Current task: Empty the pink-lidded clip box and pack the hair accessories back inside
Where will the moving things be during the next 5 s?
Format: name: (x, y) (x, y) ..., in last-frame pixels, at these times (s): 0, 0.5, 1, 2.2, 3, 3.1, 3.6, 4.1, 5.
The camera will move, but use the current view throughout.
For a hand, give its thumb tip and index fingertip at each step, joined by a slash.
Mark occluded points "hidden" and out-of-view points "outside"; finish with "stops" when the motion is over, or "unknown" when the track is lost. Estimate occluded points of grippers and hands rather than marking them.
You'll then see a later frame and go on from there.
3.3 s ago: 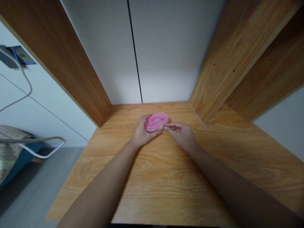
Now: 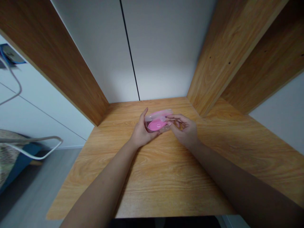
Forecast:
clear oval plastic box with hinged lid and pink handle: (157, 124) (158, 124) (159, 123) (158, 122) (157, 122) (157, 122) (156, 120) (152, 118) (152, 117)
pink oval tray: (157, 125) (157, 126) (159, 124) (159, 126) (157, 125) (157, 125) (157, 124) (165, 115) (175, 113)
left hand: (160, 133)/(147, 109) (162, 133)/(149, 110) (162, 133)/(144, 107) (162, 134)/(157, 117) (162, 134)/(157, 117) (162, 134)/(158, 117) (162, 134)/(156, 117) (157, 127)/(148, 112) (156, 126)/(147, 112)
right hand: (168, 123)/(167, 118) (169, 124)/(166, 114) (167, 124)/(174, 103) (162, 130)/(160, 123) (160, 132)/(157, 132) (161, 131)/(157, 132) (162, 131)/(156, 132) (169, 121)/(166, 121) (183, 108)/(183, 112)

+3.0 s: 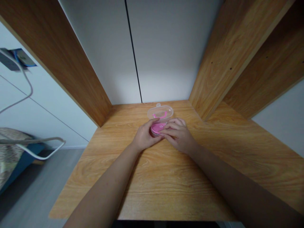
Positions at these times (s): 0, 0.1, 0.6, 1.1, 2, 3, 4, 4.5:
clear oval plastic box with hinged lid and pink handle: (160, 124) (160, 124) (158, 123) (154, 121) (154, 120) (154, 120) (158, 120) (160, 122)
pink oval tray: (160, 128) (159, 128) (160, 126) (167, 118) (177, 116) (184, 115) (188, 116) (189, 115)
left hand: (164, 137)/(160, 120) (164, 137)/(160, 120) (164, 136)/(158, 119) (159, 129)/(151, 115) (158, 128)/(149, 115) (157, 128)/(149, 115) (158, 130)/(151, 112) (159, 130)/(144, 108)
right hand: (162, 135)/(159, 134) (163, 134)/(159, 134) (164, 133)/(159, 135) (171, 124)/(168, 123) (185, 111)/(185, 115) (184, 118)/(184, 112) (182, 120)/(178, 113) (174, 119)/(171, 115)

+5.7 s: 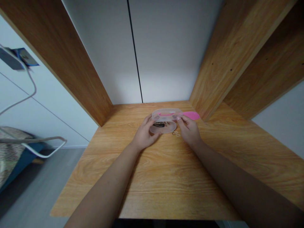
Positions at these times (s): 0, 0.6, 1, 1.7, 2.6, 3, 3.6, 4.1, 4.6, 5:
clear oval plastic box with hinged lid and pink handle: (164, 123) (164, 121) (165, 122) (165, 121) (165, 120) (164, 120) (161, 118) (157, 120) (157, 121) (159, 123)
black snap hair clip: (159, 125) (162, 131) (163, 143) stops
left hand: (161, 133)/(160, 117) (159, 132)/(159, 119) (159, 132)/(162, 120) (158, 131)/(162, 116) (155, 126)/(158, 113) (156, 127)/(158, 112) (158, 128)/(151, 110) (154, 123)/(146, 112) (153, 122)/(148, 115) (156, 125)/(151, 114)
right hand: (177, 117)/(173, 118) (177, 119)/(173, 123) (181, 117)/(176, 122) (183, 118)/(178, 123) (183, 117)/(177, 122) (183, 116)/(177, 118) (176, 119)/(181, 109) (170, 125)/(171, 115) (172, 125)/(171, 116) (172, 123)/(171, 116)

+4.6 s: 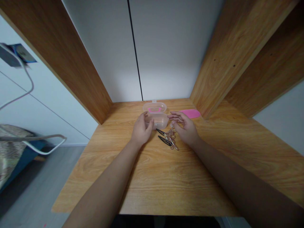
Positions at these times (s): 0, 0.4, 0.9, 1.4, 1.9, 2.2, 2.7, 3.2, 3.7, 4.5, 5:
gold hair clip with pearls: (169, 134) (169, 134) (169, 134) (167, 136) (166, 135) (166, 136) (166, 137) (164, 137) (163, 136) stops
right hand: (172, 122)/(171, 114) (173, 121)/(172, 114) (174, 120)/(172, 115) (169, 134)/(164, 134) (169, 136)/(162, 134) (166, 133)/(163, 133) (164, 135)/(162, 135) (163, 141)/(164, 139) (164, 139)/(166, 138) (162, 136)/(161, 135) (162, 138)/(160, 136)

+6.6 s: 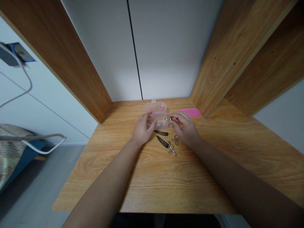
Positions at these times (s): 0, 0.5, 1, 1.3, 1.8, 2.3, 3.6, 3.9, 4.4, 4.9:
clear oval plastic box with hinged lid and pink handle: (158, 119) (163, 123) stops
gold hair clip with pearls: (168, 120) (166, 121) (166, 122) (165, 122) (165, 121) (165, 121) (167, 121) (167, 120) (166, 121) (166, 126)
left hand: (155, 121)/(153, 113) (164, 132)/(163, 116) stops

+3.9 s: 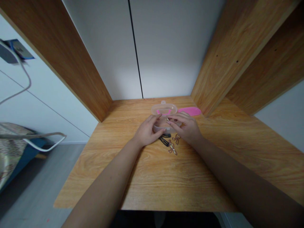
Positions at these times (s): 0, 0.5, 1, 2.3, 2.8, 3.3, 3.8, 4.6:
clear oval plastic box with hinged lid and pink handle: (163, 122) (163, 122) (163, 122) (160, 118) (157, 115) (154, 113) stops
black snap hair clip: (164, 141) (164, 141) (164, 141) (164, 141) (164, 141) (162, 138) (162, 135) (161, 135)
gold hair clip with pearls: (168, 119) (167, 120) (167, 125) (162, 121) (158, 118) (155, 116) stops
left hand: (164, 130)/(163, 115) (164, 130)/(163, 115) (164, 130)/(164, 115) (160, 124)/(156, 112) (158, 121)/(152, 110) (156, 120)/(148, 110) stops
right hand: (169, 122)/(166, 118) (169, 121)/(165, 118) (170, 122)/(164, 119) (171, 121)/(167, 118) (162, 137)/(162, 130) (163, 142)/(163, 132) (165, 139)/(162, 134) (164, 138)/(160, 135)

